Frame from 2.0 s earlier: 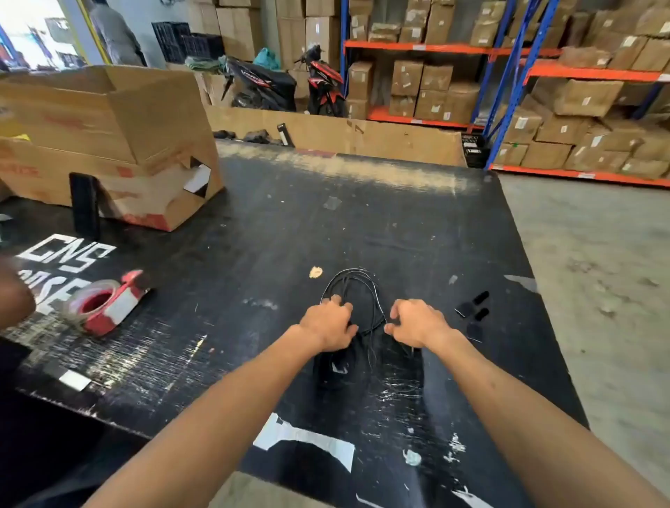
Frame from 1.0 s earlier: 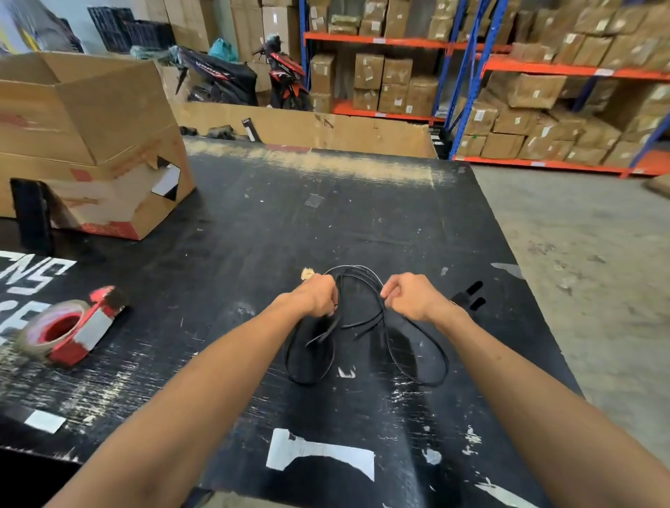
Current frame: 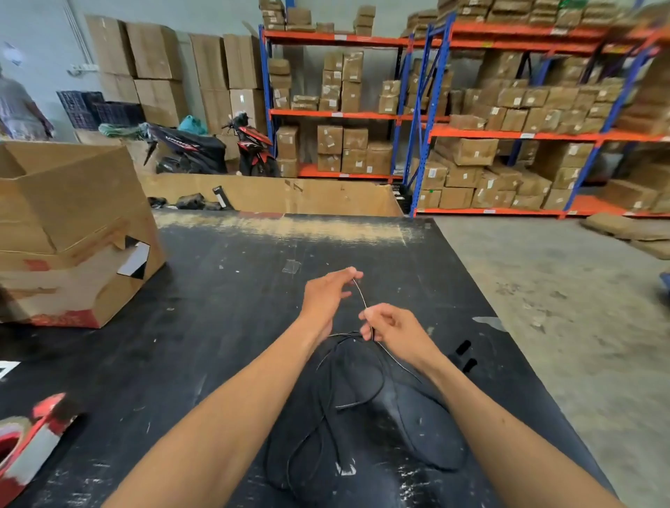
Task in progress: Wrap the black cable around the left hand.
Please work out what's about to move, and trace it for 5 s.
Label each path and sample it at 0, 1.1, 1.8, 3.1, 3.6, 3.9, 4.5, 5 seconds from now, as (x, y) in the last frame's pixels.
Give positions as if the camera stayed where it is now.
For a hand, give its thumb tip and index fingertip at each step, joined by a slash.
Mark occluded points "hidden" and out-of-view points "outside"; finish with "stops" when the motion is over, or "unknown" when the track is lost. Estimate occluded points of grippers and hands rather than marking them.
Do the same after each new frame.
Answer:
black cable: (351, 393) (343, 346) (335, 352) (338, 313) (337, 317) (337, 322) (342, 323) (368, 279)
left hand: (355, 272)/(363, 276) (329, 223)/(363, 242) (352, 196)/(390, 236) (298, 155)/(325, 161) (311, 168)/(334, 172) (320, 173)/(345, 179) (342, 184)/(368, 177) (327, 247)/(345, 261)
right hand: (367, 312)/(363, 319) (339, 281)/(334, 307) (347, 309)/(344, 319) (351, 256)/(335, 278) (344, 265)/(334, 287) (337, 281)/(326, 301) (342, 287)/(329, 307) (340, 240)/(338, 259)

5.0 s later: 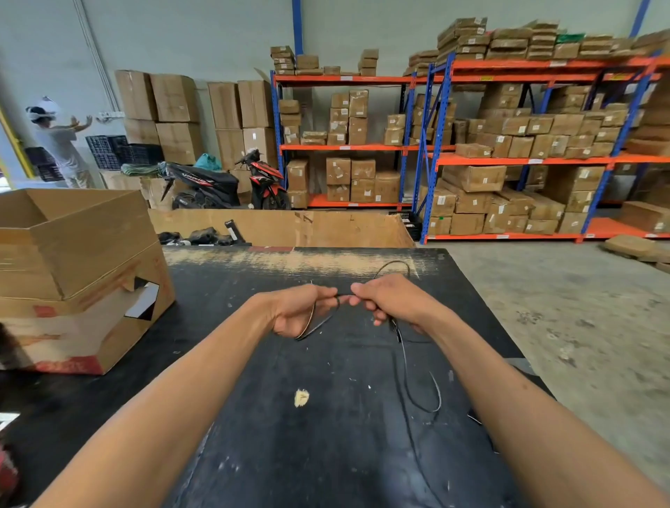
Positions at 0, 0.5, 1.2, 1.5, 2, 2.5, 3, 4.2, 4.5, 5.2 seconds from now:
black cable: (382, 325) (340, 372) (335, 332) (336, 334) (338, 351) (350, 333) (342, 372) (341, 330) (336, 318) (330, 382)
left hand: (338, 289)/(357, 305) (313, 229)/(338, 227) (300, 214)/(317, 198) (309, 224)/(328, 219) (294, 201)/(315, 190) (285, 180)/(305, 166) (314, 211)/(335, 229) (313, 223)/(338, 250) (301, 244)/(314, 270) (310, 217)/(335, 233)
right hand: (351, 283)/(350, 304) (342, 358)/(329, 362) (357, 384)/(347, 373) (367, 333)/(356, 344) (377, 375)/(378, 384) (356, 370)/(353, 385) (370, 335)/(365, 334) (365, 344)/(369, 336) (387, 252)/(381, 256) (329, 319)/(338, 292)

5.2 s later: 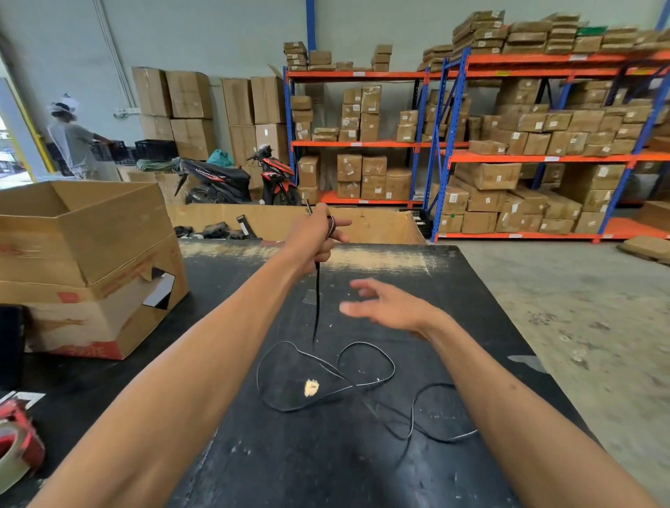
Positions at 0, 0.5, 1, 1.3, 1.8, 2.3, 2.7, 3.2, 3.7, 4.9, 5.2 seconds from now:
black cable: (340, 372) (342, 353) (346, 360) (358, 356) (342, 340) (344, 351) (325, 319) (347, 364) (310, 275) (309, 270) (321, 308)
left hand: (323, 210)/(348, 226) (335, 213)/(357, 208) (364, 287)/(389, 304) (332, 270)/(350, 280) (348, 235)/(373, 232) (323, 279)/(337, 297) (293, 204)/(316, 194) (339, 292)/(362, 308) (296, 232)/(320, 230) (299, 230)/(322, 225) (332, 263)/(362, 268)
right hand: (341, 310)/(350, 285) (347, 295)/(345, 325) (367, 309)/(386, 329) (361, 292)/(359, 315) (341, 314)/(340, 341) (349, 275)/(352, 289) (327, 313)/(317, 333) (345, 279)/(349, 300) (335, 298)/(331, 320) (327, 321)/(318, 342) (338, 316)/(356, 341)

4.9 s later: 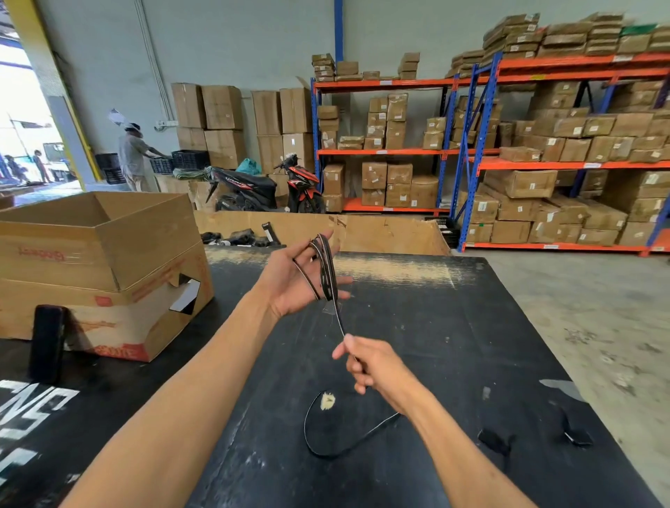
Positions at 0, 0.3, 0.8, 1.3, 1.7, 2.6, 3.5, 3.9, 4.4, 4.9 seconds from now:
black cable: (327, 283) (338, 322) (330, 313) (328, 295) (325, 284) (325, 283) (325, 302) (330, 305) (342, 332) (346, 345)
left hand: (317, 242)/(341, 238) (350, 277)/(381, 283) (334, 286)/(355, 290) (327, 262)/(351, 265) (327, 245)/(358, 251) (324, 248)/(352, 249) (317, 268)/(342, 270) (331, 265)/(364, 266) (344, 290)/(351, 322) (319, 278)/(326, 339)
right hand: (344, 335)/(334, 357) (356, 331)/(373, 358) (363, 301)/(354, 317) (349, 314)/(342, 331) (338, 343)/(348, 377) (334, 355)/(333, 380) (339, 332)/(324, 341) (363, 342)/(371, 358) (380, 303)/(379, 299) (365, 300)/(361, 324)

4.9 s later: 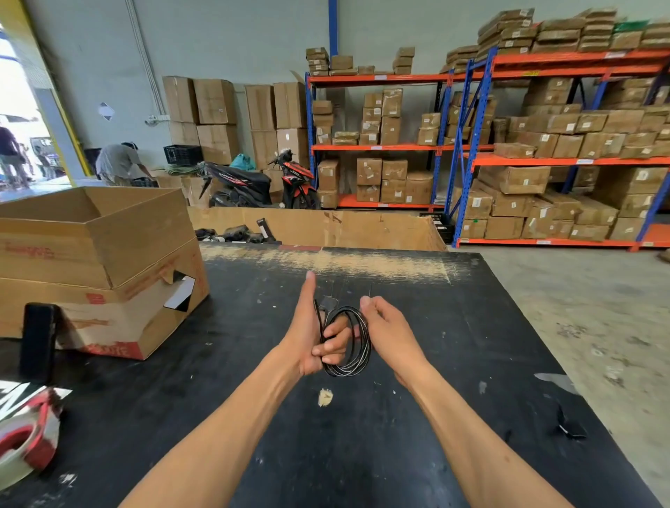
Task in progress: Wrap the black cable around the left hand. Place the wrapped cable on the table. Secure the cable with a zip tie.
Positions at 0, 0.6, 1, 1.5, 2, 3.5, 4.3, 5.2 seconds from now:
black cable: (344, 341) (348, 342) (349, 345) (353, 343) (362, 350) (373, 348) (402, 386) (419, 377)
black strap tie: (507, 437) (507, 437) (507, 437) (507, 437) (507, 437) (507, 437) (490, 443) (426, 377)
left hand: (317, 274)/(324, 335) (337, 282)/(325, 340) (331, 281)/(339, 333) (334, 307)/(345, 321) (352, 320)/(357, 317) (365, 318)/(372, 313) (392, 357)/(401, 358) (407, 343)/(412, 339)
right hand: (364, 295)/(360, 320) (374, 298)/(362, 317) (385, 296)/(367, 308) (370, 306)/(358, 304) (377, 317)/(372, 319) (384, 299)/(373, 318) (495, 451)/(508, 452) (423, 379)/(416, 374)

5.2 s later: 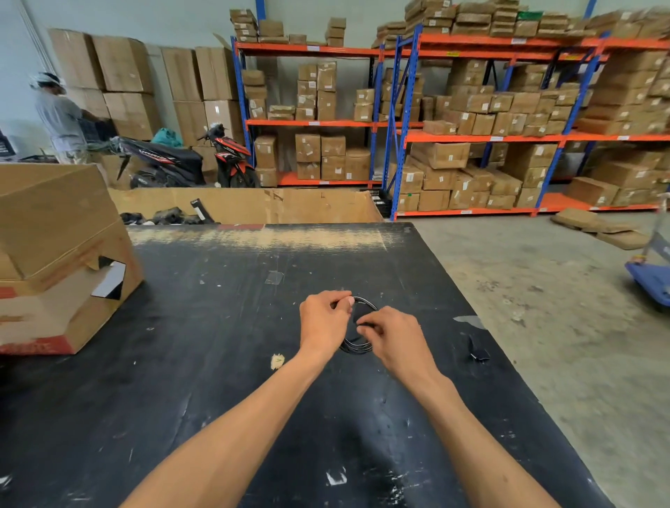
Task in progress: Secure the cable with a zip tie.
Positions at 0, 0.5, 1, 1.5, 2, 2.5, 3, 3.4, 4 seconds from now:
black cable: (358, 326) (372, 327) (389, 323) (401, 308) (392, 314) (396, 317) (397, 312) (394, 314) (386, 316)
black strap tie: (361, 319) (378, 310) (402, 292) (418, 281) (399, 276) (401, 279) (398, 273) (402, 281) (405, 287)
left hand: (347, 298)/(351, 295) (363, 298)/(368, 293) (382, 295)/(386, 289) (391, 286)/(394, 279) (382, 290)/(387, 286) (385, 295)/(388, 291) (387, 289)/(387, 284) (386, 296)/(391, 291) (392, 295)/(392, 288)
right hand: (362, 326)/(355, 324) (383, 316)/(390, 317) (396, 309)/(399, 307) (396, 295)/(400, 295) (389, 296)/(395, 295) (398, 295)/(399, 295) (399, 287)/(394, 285) (397, 294)/(396, 292) (401, 295)/(401, 302)

